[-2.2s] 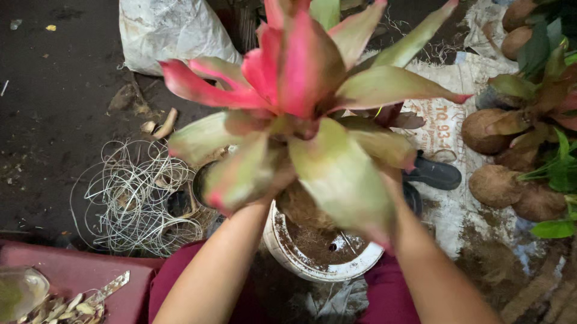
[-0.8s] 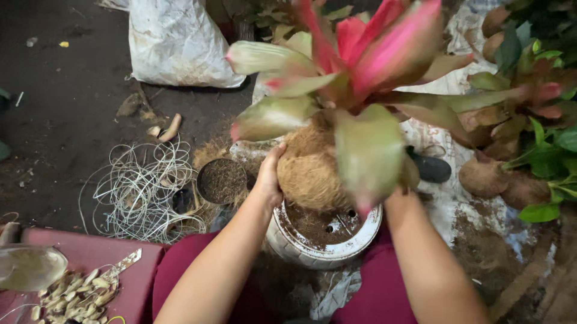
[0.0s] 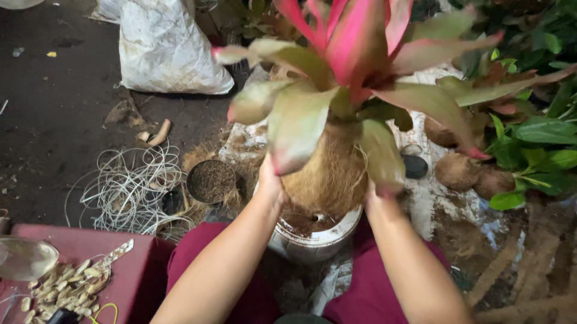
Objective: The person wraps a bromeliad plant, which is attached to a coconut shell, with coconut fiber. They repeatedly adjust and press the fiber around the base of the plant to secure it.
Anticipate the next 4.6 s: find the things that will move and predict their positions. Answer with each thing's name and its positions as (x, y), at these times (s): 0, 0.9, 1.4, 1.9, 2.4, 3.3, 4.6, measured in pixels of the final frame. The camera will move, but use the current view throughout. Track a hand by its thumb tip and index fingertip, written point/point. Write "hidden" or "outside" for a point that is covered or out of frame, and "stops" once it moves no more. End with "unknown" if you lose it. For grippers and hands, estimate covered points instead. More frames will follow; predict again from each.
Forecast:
pink and green bromeliad with coconut fiber ball: (334, 126) (348, 115) (331, 129) (328, 124) (316, 125) (353, 124) (342, 109)
left hand: (274, 140)/(297, 137) (289, 137)/(313, 134) (269, 137)/(287, 139) (277, 133)/(287, 135) (270, 133)/(289, 139) (301, 130)/(315, 135) (281, 125)/(302, 130)
right hand: (365, 133)/(352, 126) (381, 136)/(355, 133) (360, 144)/(335, 142) (356, 132)/(338, 134) (341, 131)/(323, 130) (371, 126)/(344, 126) (384, 125)/(360, 128)

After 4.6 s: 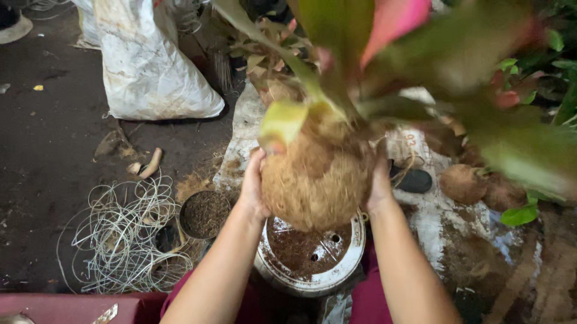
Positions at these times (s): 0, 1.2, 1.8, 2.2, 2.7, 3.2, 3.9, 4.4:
pink and green bromeliad with coconut fiber ball: (332, 126) (338, 135) (331, 125) (332, 115) (321, 131) (332, 132) (335, 132) (328, 127)
left hand: (265, 151)/(289, 152) (240, 164)/(277, 143) (242, 161)/(281, 146) (257, 166)/(266, 144) (249, 173)/(282, 158) (254, 165)/(290, 161) (270, 158)/(292, 154) (255, 154)/(288, 153)
right hand: (380, 141)/(353, 142) (365, 150)/(336, 147) (360, 155)/(334, 148) (372, 152)/(344, 141) (356, 153)/(339, 142) (352, 140)/(330, 139) (365, 150)/(337, 153) (364, 160)/(343, 159)

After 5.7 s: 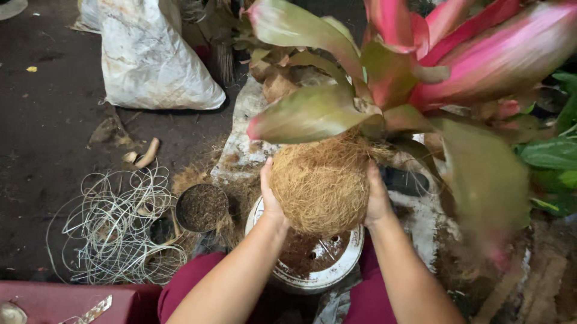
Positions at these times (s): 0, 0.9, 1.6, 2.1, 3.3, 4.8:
pink and green bromeliad with coconut fiber ball: (347, 140) (367, 156) (352, 160) (358, 153) (350, 170) (338, 169)
left hand: (267, 158)/(299, 151) (281, 170)/(312, 167) (280, 164)/(286, 162) (296, 158)/(294, 149) (301, 159)/(304, 160) (309, 173)/(304, 162)
right hand: (374, 164)/(349, 155) (373, 172)/(359, 156) (351, 168)/(355, 147) (366, 168)/(367, 147) (343, 165)/(331, 169) (328, 172)/(322, 171)

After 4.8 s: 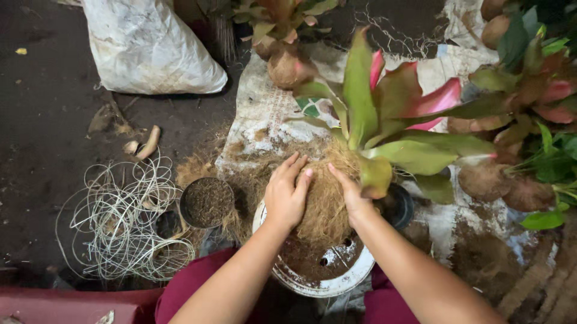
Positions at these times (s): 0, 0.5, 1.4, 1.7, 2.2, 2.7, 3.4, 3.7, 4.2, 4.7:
pink and green bromeliad with coconut fiber ball: (343, 164) (337, 169) (338, 169) (341, 167) (346, 158) (335, 155) (336, 158) (338, 152) (331, 157) (334, 155)
left hand: (310, 171)/(305, 156) (311, 178)/(304, 160) (295, 175)/(293, 165) (296, 174)/(294, 165) (307, 172)/(302, 155) (317, 179)/(300, 155) (302, 165)/(296, 148) (315, 181)/(298, 160) (299, 175)/(293, 162) (296, 168)/(296, 157)
right hand: (332, 166)/(326, 164) (326, 176)/(333, 163) (332, 172)/(330, 170) (331, 171)/(331, 172) (330, 166)/(335, 163) (321, 168)/(319, 163) (332, 162)/(333, 158) (330, 156)/(328, 160) (346, 184)/(346, 161) (327, 164)/(320, 164)

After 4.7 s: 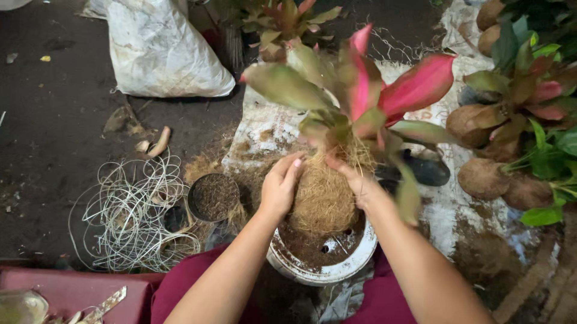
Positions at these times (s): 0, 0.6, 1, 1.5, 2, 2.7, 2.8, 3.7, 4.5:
pink and green bromeliad with coconut fiber ball: (335, 153) (347, 151) (342, 153) (340, 163) (339, 149) (332, 145) (334, 142) (327, 144) (294, 165)
left hand: (299, 164)/(299, 154) (324, 176)/(311, 156) (323, 186)/(312, 158) (322, 180)/(311, 162) (314, 170)/(301, 146) (309, 168)/(305, 155) (308, 166)/(305, 154) (301, 169)/(296, 158) (287, 174)/(293, 158)
right hand: (329, 161)/(322, 163) (331, 159)/(330, 154) (322, 164)/(318, 160) (319, 170)/(324, 155) (331, 158)/(332, 162) (331, 174)/(341, 161) (323, 186)/(346, 159) (314, 179)/(334, 159) (333, 177)/(330, 166)

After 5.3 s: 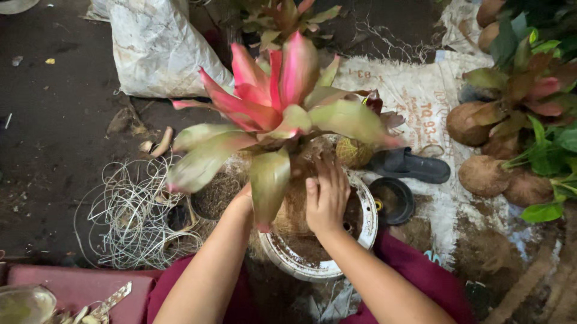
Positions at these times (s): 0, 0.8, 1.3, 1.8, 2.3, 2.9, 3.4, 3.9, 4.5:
pink and green bromeliad with coconut fiber ball: (290, 162) (264, 159) (250, 159) (275, 155) (251, 143) (258, 157) (252, 152) (249, 150) (260, 151)
left hand: (287, 174)/(294, 166) (263, 151)/(273, 155) (243, 148)/(263, 151) (271, 143)/(291, 144) (236, 133)/(262, 133) (251, 149)/(267, 151) (253, 149)/(252, 145) (241, 148)/(242, 149) (251, 146)/(258, 143)
right hand: (308, 181)/(315, 159) (345, 182)/(328, 195) (392, 197)/(405, 207) (314, 244)/(312, 226) (379, 188)/(384, 199) (473, 156)/(467, 187) (417, 215)/(427, 208) (476, 197)/(476, 199) (361, 218)/(372, 184)

